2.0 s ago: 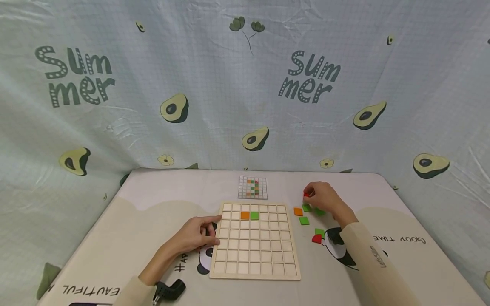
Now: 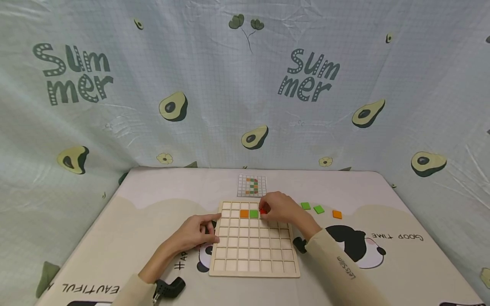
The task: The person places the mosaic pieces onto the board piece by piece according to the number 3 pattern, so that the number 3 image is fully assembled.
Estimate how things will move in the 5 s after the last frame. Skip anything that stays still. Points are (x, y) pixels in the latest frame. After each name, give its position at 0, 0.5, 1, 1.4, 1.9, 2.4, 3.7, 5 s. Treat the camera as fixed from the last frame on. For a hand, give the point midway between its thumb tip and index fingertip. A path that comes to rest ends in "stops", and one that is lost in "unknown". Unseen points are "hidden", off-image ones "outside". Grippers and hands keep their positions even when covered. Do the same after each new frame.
right hand: (257, 214) (256, 215) (255, 215) (255, 215) (260, 210) (283, 206) (316, 212) (316, 215)

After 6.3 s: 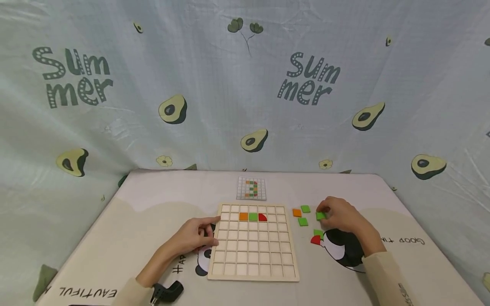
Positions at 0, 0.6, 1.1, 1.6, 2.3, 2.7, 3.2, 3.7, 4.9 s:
green square tile: (321, 216) (319, 212) (309, 212) (296, 217) (273, 218) (266, 222) (264, 223) stops
right hand: (315, 218) (314, 214) (304, 214) (291, 218) (270, 219) (260, 224) (258, 225) stops

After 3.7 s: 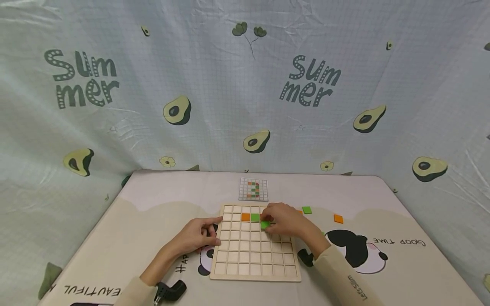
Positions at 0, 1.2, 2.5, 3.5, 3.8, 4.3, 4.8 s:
right hand: (260, 226) (259, 228) (265, 223) (306, 210) (306, 208) (297, 211) (295, 214)

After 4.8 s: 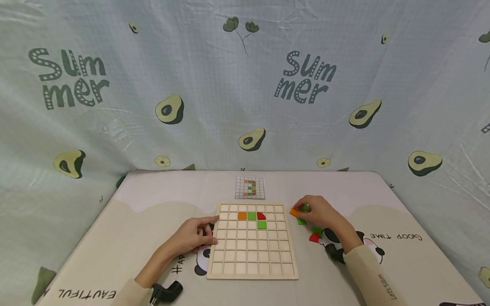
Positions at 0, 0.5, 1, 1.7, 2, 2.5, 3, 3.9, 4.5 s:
orange square tile: (295, 212) (295, 214) (297, 214) (293, 208) (288, 211) (273, 219) (267, 228) (264, 233) (263, 234)
right hand: (292, 212) (289, 216) (291, 216) (288, 210) (283, 213) (268, 220) (261, 230) (259, 235) (257, 234)

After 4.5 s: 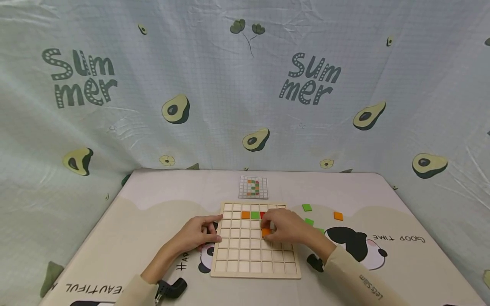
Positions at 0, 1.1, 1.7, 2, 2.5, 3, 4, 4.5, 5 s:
right hand: (260, 233) (260, 234) (259, 235) (259, 235) (259, 235) (259, 235) (267, 226) (296, 210) (307, 216)

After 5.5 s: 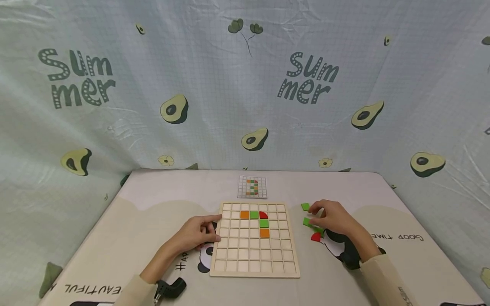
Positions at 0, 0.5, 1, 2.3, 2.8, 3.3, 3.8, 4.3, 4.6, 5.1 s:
green square tile: (307, 222) (307, 222) (307, 222) (308, 221) (306, 218) (301, 222) (295, 223) (284, 226) (278, 229) (272, 233)
right hand: (305, 218) (304, 222) (303, 224) (303, 223) (302, 220) (296, 223) (291, 224) (280, 228) (273, 230) (266, 234)

